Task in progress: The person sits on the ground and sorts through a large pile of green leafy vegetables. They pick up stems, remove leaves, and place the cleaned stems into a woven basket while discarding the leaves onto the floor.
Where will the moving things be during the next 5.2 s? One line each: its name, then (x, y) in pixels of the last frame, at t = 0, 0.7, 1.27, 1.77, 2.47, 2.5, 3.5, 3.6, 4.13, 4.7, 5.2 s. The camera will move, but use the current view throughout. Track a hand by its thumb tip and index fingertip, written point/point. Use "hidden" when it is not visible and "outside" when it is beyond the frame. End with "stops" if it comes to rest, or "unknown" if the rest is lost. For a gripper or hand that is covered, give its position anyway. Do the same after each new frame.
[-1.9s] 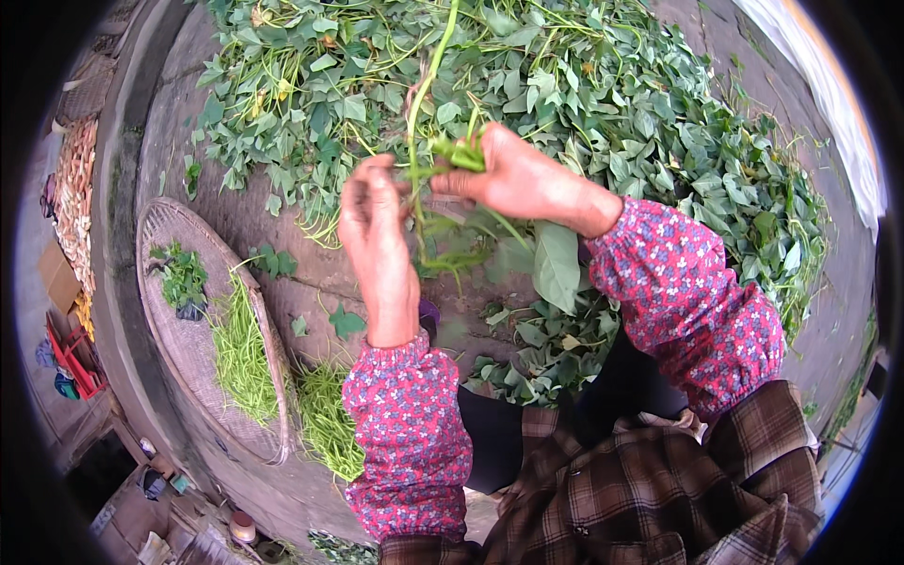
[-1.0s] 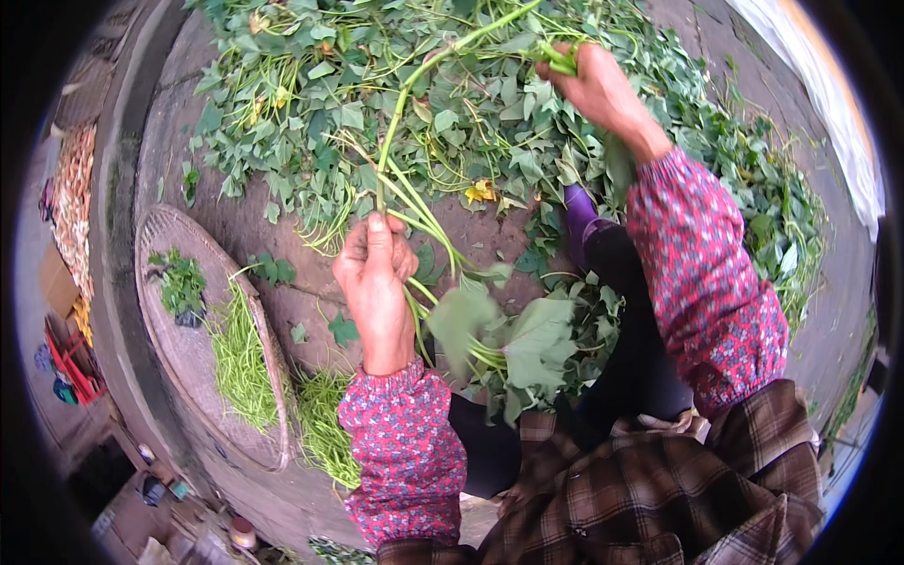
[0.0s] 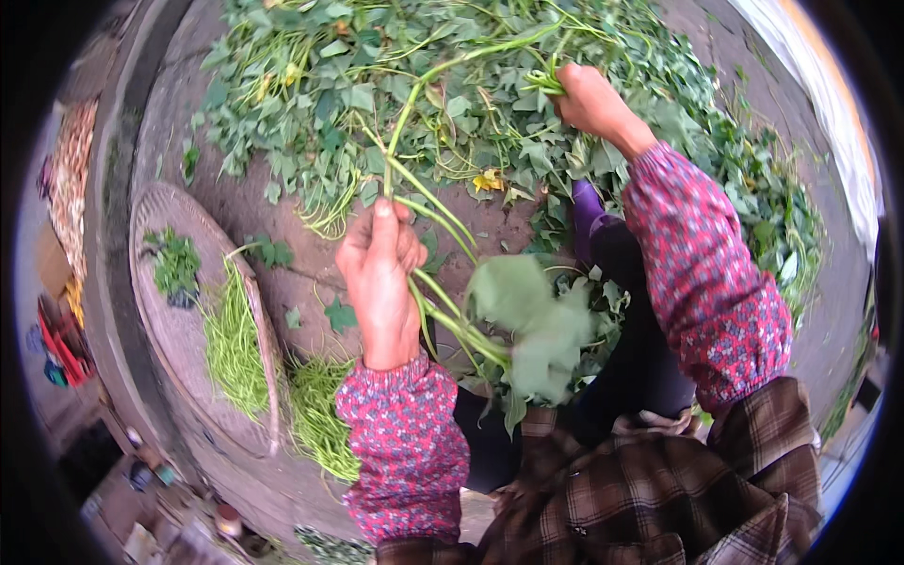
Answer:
long green vine stem: (403, 116) (417, 112) (435, 114) (456, 121) (490, 122) (490, 123) (485, 133) (448, 130) (431, 141) (408, 154) (446, 158)
bunch of green leaf stalks: (554, 85) (506, 116) (513, 113) (505, 148) (559, 86) (559, 87) (531, 82) (570, 56) (485, 146) (484, 172) (517, 103)
left hand: (378, 200)/(406, 216) (401, 185)/(424, 201) (417, 186)/(439, 204) (425, 182)/(447, 196) (461, 206)/(449, 201) (472, 210)/(460, 202) (470, 184)/(476, 193) (442, 195)/(456, 198) (420, 203)/(439, 207) (412, 211)/(428, 198) (441, 205)/(456, 215)
right hand: (550, 96)/(553, 93) (484, 132)/(473, 126) (494, 125)/(492, 126) (449, 145)/(450, 154) (529, 42)/(511, 51) (529, 43)/(512, 50) (536, 83)/(529, 72) (579, 61)/(570, 49) (465, 157)/(457, 146) (441, 206)/(437, 200) (535, 103)/(514, 88)

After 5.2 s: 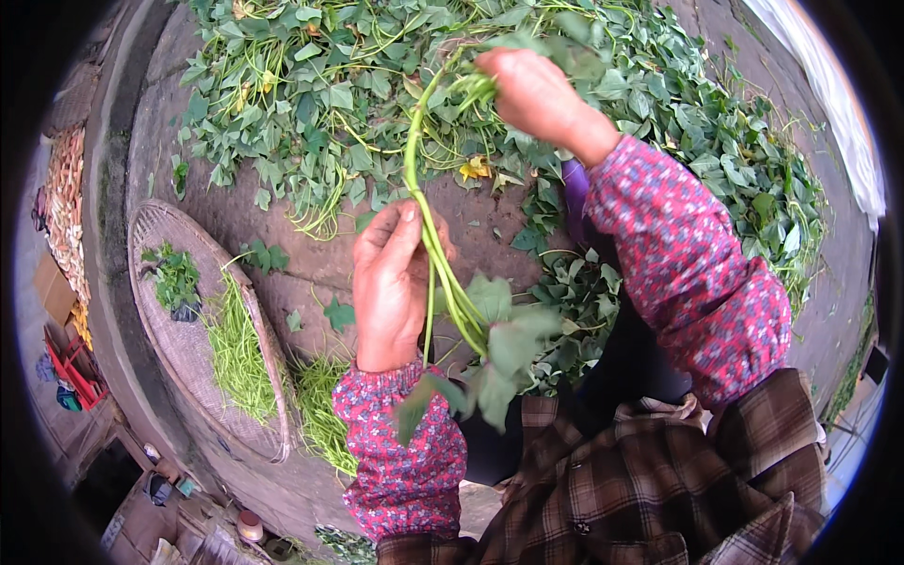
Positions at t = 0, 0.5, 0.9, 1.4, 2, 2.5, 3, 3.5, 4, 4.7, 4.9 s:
long green vine stem: (411, 155) (386, 164) (392, 167) (383, 165) (409, 170) (386, 182) (387, 169) (393, 195) (414, 167) (441, 141) (470, 128)
bunch of green leaf stalks: (487, 88) (462, 178) (495, 98) (472, 207) (487, 132) (467, 174) (447, 173) (486, 92) (456, 149) (486, 123) (513, 97)
small leafy vine tip: hidden hidden hidden hidden hidden hidden hidden hidden hidden (404, 242) (369, 221)
left hand: (409, 205)/(427, 214) (405, 199)/(417, 214) (407, 195)/(415, 204) (397, 180)/(412, 201) (452, 221)/(451, 216) (409, 225)/(438, 240) (429, 212)/(430, 218) (410, 217)/(419, 222) (450, 234)/(454, 223) (371, 211)/(374, 200) (312, 222)/(317, 209)
right hand: (507, 86)/(483, 73) (433, 223)/(431, 211) (476, 122)/(472, 121) (457, 246)/(444, 232) (484, 142)/(466, 136) (417, 199)/(396, 198) (435, 199)/(421, 194) (470, 110)/(460, 100) (409, 177)/(413, 175) (433, 122)/(437, 130) (463, 82)/(454, 90)

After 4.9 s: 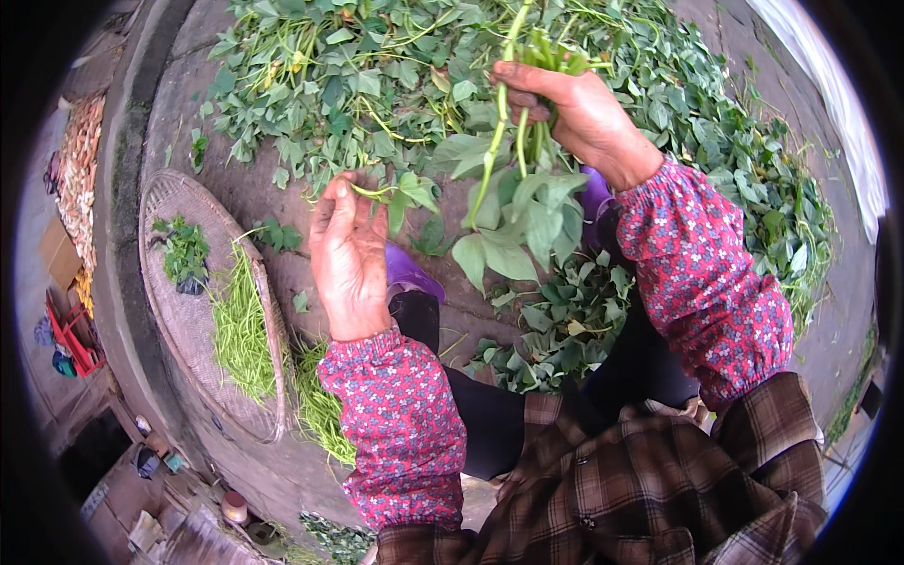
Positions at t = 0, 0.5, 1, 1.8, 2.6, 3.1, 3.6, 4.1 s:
long green vine stem: (501, 113) (506, 115) (572, 73) hidden hidden hidden hidden hidden
bunch of green leaf stalks: (544, 88) (537, 113) (608, 67) (860, 283) (574, 523) (459, 444) (454, 456) (415, 425)
small leafy vine tip: (395, 194) (165, 280) hidden hidden hidden hidden hidden hidden
left hand: (339, 187)/(345, 177) (160, 306)/(169, 299) (389, 267)/(388, 245) (461, 287)/(464, 271) (576, 531)/(588, 448) (433, 432)/(457, 414) (431, 446)/(454, 431) (357, 414)/(392, 413)
right hand: (499, 69)/(489, 77) (500, 94)/(500, 103) (572, 43)/(572, 54) (867, 263)/(863, 247) (553, 557)/(522, 550) (635, 540)/(643, 525) (530, 451)/(528, 442) (605, 421)/(589, 437)

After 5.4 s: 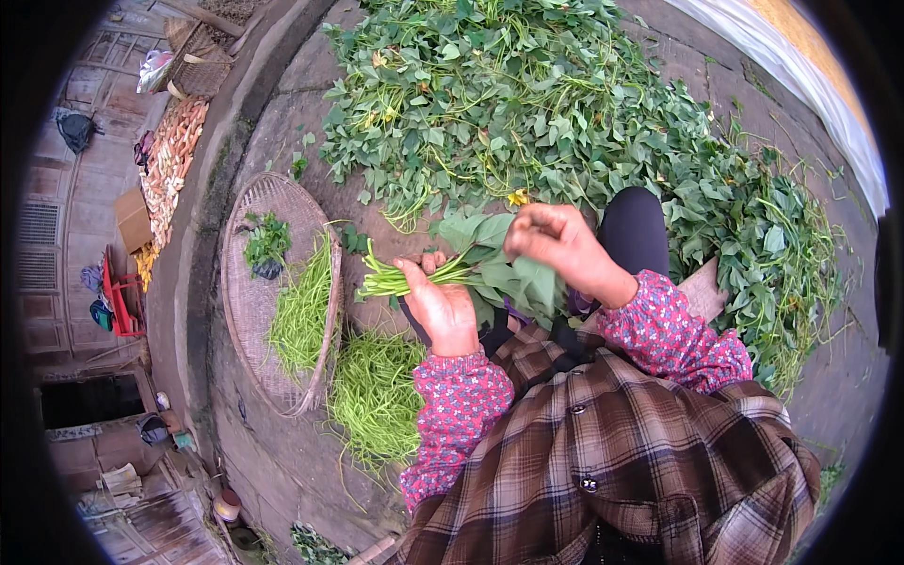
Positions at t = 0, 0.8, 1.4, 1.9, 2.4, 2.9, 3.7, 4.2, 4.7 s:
bunch of green leaf stalks: (424, 278) (441, 274) (433, 277) (442, 272) (445, 270) (438, 272) (441, 273) (437, 279) (431, 282)
left hand: (394, 257)/(416, 264) (421, 252)/(439, 256) (405, 255)/(430, 261) (428, 249)/(449, 254) (413, 242)/(440, 253) (414, 247)/(435, 254) (431, 246)/(454, 261) (412, 255)/(439, 260) (412, 259)/(441, 267)
right hand: (514, 241)/(509, 248) (502, 287)/(501, 280) (535, 227)/(523, 238) (489, 269)/(485, 252) (490, 251)/(482, 257) (506, 293)/(501, 274) (505, 286)/(504, 269) (524, 235)/(515, 244) (509, 280)/(504, 270)

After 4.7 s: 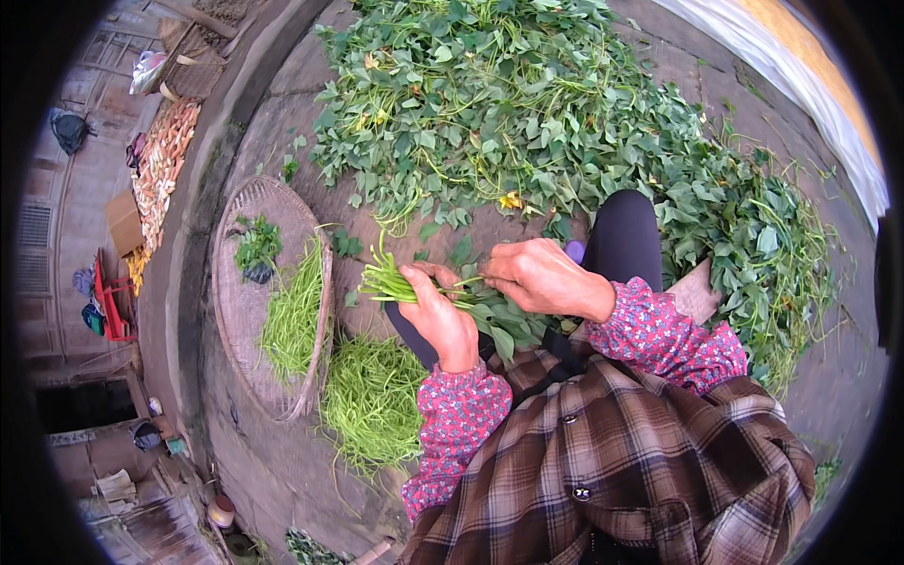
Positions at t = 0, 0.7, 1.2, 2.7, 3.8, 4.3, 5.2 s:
bunch of green leaf stalks: (421, 290) (416, 288) (437, 277) (418, 284) (431, 291) (420, 291) (432, 283)
left hand: (401, 266)/(430, 274) (386, 265)/(416, 270) (422, 253)/(446, 261) (389, 262)/(417, 265) (393, 267)/(419, 276) (395, 273)/(417, 273) (420, 259)/(445, 267)
right hand: (499, 286)/(493, 277) (557, 220)/(554, 221) (511, 282)/(508, 268) (535, 219)/(529, 223) (516, 241)/(514, 244) (483, 301)/(475, 286) (500, 286)/(493, 281)

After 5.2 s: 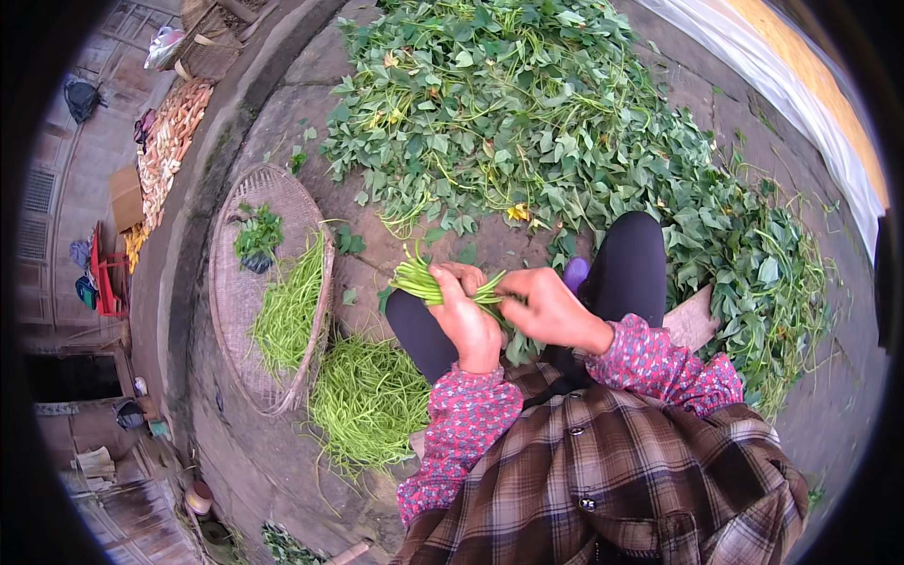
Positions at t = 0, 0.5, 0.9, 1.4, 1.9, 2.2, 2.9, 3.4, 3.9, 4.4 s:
bunch of green leaf stalks: (445, 288) (433, 292) (432, 293) (414, 301) (429, 306) (434, 308) (426, 308) (434, 312) (436, 308) (442, 301)
left hand: (434, 263)/(459, 274) (387, 271)/(411, 278) (384, 272)/(412, 282) (359, 287)/(389, 299) (376, 282)/(409, 305) (385, 281)/(419, 301) (376, 283)/(407, 304) (385, 281)/(415, 304) (385, 275)/(413, 298) (394, 269)/(417, 286)
right hand: (513, 297)/(506, 292) (557, 274)/(546, 268) (514, 319)/(515, 308) (564, 250)/(559, 249) (508, 311)/(497, 301) (504, 316)/(496, 304) (557, 233)/(562, 232) (513, 308)/(501, 301) (522, 282)/(510, 272) (527, 263)/(522, 263)

